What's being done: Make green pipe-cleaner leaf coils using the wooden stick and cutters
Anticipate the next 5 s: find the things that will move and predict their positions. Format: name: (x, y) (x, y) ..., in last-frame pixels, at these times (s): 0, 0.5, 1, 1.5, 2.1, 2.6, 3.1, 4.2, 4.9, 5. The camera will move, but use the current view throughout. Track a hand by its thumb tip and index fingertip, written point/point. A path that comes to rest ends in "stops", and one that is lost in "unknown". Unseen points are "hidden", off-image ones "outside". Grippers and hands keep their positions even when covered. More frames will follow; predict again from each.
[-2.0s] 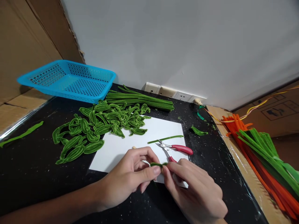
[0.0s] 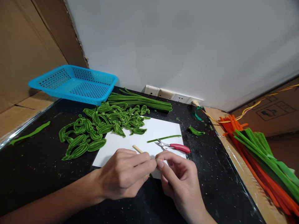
small green pipe-cleaner leaf coil: (154, 159) (154, 157) (156, 159) (157, 161) (155, 161) (155, 158) (155, 163) (155, 157) (155, 164) (156, 167)
left hand: (147, 168)/(155, 174) (157, 157)/(152, 159) (162, 158)/(153, 161) (164, 161)/(156, 164) (156, 161)/(158, 165) (158, 160)/(155, 162) (160, 166)/(158, 168) (158, 158)/(157, 162) (161, 167)/(157, 172) (160, 169)/(156, 176)
right hand: (157, 160)/(157, 168) (161, 161)/(161, 157) (166, 164)/(163, 162) (166, 164)/(162, 166) (160, 156)/(161, 170) (163, 164)/(161, 159) (164, 167)/(161, 170) (164, 161)/(161, 159) (168, 166)/(161, 167) (168, 168)/(162, 168)

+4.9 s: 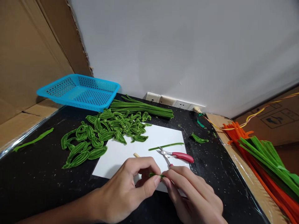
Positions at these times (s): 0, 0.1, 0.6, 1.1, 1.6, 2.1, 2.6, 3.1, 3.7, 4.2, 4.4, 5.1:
small green pipe-cleaner leaf coil: (157, 175) (157, 179) (159, 183) (159, 181) (157, 181) (160, 182) (163, 183) (160, 181) (156, 178) hidden hidden hidden
left hand: (162, 179)/(159, 184) (162, 182)/(158, 189) (162, 187)/(158, 195) (163, 185)/(163, 190) (159, 185)/(157, 193) (154, 190)/(149, 193) (164, 177)/(157, 202) (152, 177)/(151, 184) (157, 179)/(155, 190) (153, 187)/(145, 196) (156, 182)/(151, 199) (151, 189)/(148, 205)
right hand: (170, 178)/(163, 179) (170, 180)/(164, 181) (170, 184)/(167, 195) (166, 179)/(167, 190) (161, 178)/(166, 196) (154, 172)/(160, 190) (168, 182)/(163, 189) (157, 170)/(161, 191) (163, 179)/(161, 190) (156, 175)/(164, 193) (164, 183)/(163, 194) (157, 189)/(163, 209)

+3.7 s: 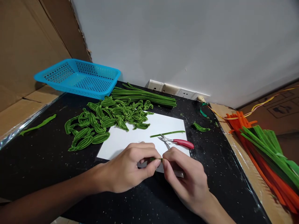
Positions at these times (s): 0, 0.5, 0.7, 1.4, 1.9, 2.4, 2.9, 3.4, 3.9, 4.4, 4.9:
small green pipe-cleaner leaf coil: (158, 160) hidden hidden hidden (162, 153) (160, 154) (160, 156) (161, 154) (160, 154) (160, 150) (165, 154)
left hand: (159, 160)/(157, 169) (155, 167)/(147, 175) (158, 163)/(152, 177) (153, 169)/(150, 182) (160, 156)/(156, 167) (159, 155)/(159, 162) (156, 158)/(153, 169) (158, 155)/(156, 159) (155, 154)/(153, 159) (157, 151)/(160, 151) (165, 152)/(164, 156)
right hand: (164, 161)/(163, 169) (158, 157)/(165, 173) (165, 164)/(164, 173) (159, 169)/(163, 185) (169, 155)/(169, 163) (167, 158)/(166, 165) (163, 158)/(164, 168) (166, 159)/(166, 166) (164, 159)/(165, 169) (164, 155)/(163, 153) (173, 155)/(168, 153)

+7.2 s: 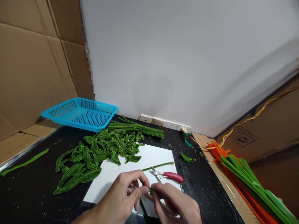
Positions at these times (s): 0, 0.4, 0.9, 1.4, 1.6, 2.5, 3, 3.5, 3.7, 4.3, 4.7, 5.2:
long green pipe cleaner: hidden hidden hidden hidden hidden (136, 123) (140, 125) (140, 125) (142, 124) (148, 110) (143, 129) (137, 131)
left hand: (153, 185)/(148, 193) (150, 188)/(148, 195) (127, 148)/(124, 163) (118, 142)/(120, 143) (115, 141)/(117, 138) (125, 149)/(125, 153) (129, 153)/(127, 156) (129, 153)/(126, 157) (127, 152)/(125, 156) (125, 149)/(126, 152) (126, 143)/(128, 152) (124, 145)/(114, 165)
right hand: (156, 193)/(152, 190) (159, 196)/(153, 191) (174, 182)/(166, 174) (149, 139)/(145, 133) (143, 129)/(141, 127) (144, 124)/(141, 127) (144, 125)/(143, 129) (143, 126)/(143, 130) (144, 124)/(144, 129) (150, 112)/(150, 116) (150, 128)/(149, 130) (139, 133)/(142, 136)

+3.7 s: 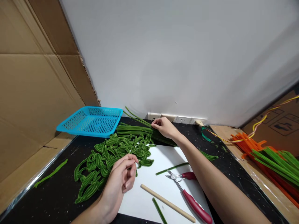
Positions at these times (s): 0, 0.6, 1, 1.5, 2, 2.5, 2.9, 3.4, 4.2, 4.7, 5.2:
long green pipe cleaner: (149, 124) (152, 110) (150, 132) (144, 135) (135, 133) (134, 138) (140, 135) (141, 132) (147, 122) stops
left hand: (136, 159)/(135, 162) (133, 156)/(135, 159) (133, 150)/(137, 159) (131, 153)/(124, 176) (139, 164)/(151, 196) (149, 170)/(161, 217) (142, 164)/(144, 209) (140, 158)/(147, 165) (134, 153)/(141, 158) (127, 149)/(142, 159) (133, 151)/(138, 160)
right hand: (152, 125)/(153, 129) (155, 113)/(156, 117) (157, 130)/(156, 132) (146, 137)/(150, 140) (136, 137)/(133, 140) (134, 139)/(133, 140) (137, 136)/(139, 134) (141, 136)/(141, 136) (147, 125)/(144, 125) (150, 127)/(143, 126) (153, 126)/(144, 126)

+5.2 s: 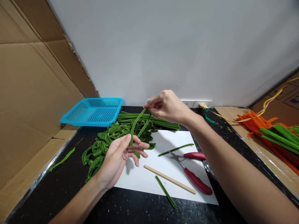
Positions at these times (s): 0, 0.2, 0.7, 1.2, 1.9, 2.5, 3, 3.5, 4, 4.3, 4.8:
long green pipe cleaner: (147, 108) (146, 109) (148, 107) (147, 110) (147, 110) (149, 116) (146, 112) (153, 103) (148, 99) (152, 99) (159, 99)
left hand: (133, 134)/(139, 143) (137, 136)/(143, 142) (132, 135)/(140, 129) (148, 142)/(152, 153) (151, 152)/(150, 167) (147, 152)/(146, 171) (149, 147)/(148, 160) (147, 149)/(148, 163) (147, 152)/(150, 166) (146, 155)/(149, 168) (146, 158)/(153, 172)
right hand: (153, 110)/(144, 111) (153, 110)/(143, 111) (154, 108)/(144, 109) (156, 110)/(145, 113) (151, 112)/(147, 113) (153, 117)/(160, 116) (153, 115)/(146, 115) (158, 103)/(145, 108) (151, 114)/(135, 102) (154, 113)/(141, 101) (157, 106)/(149, 105)

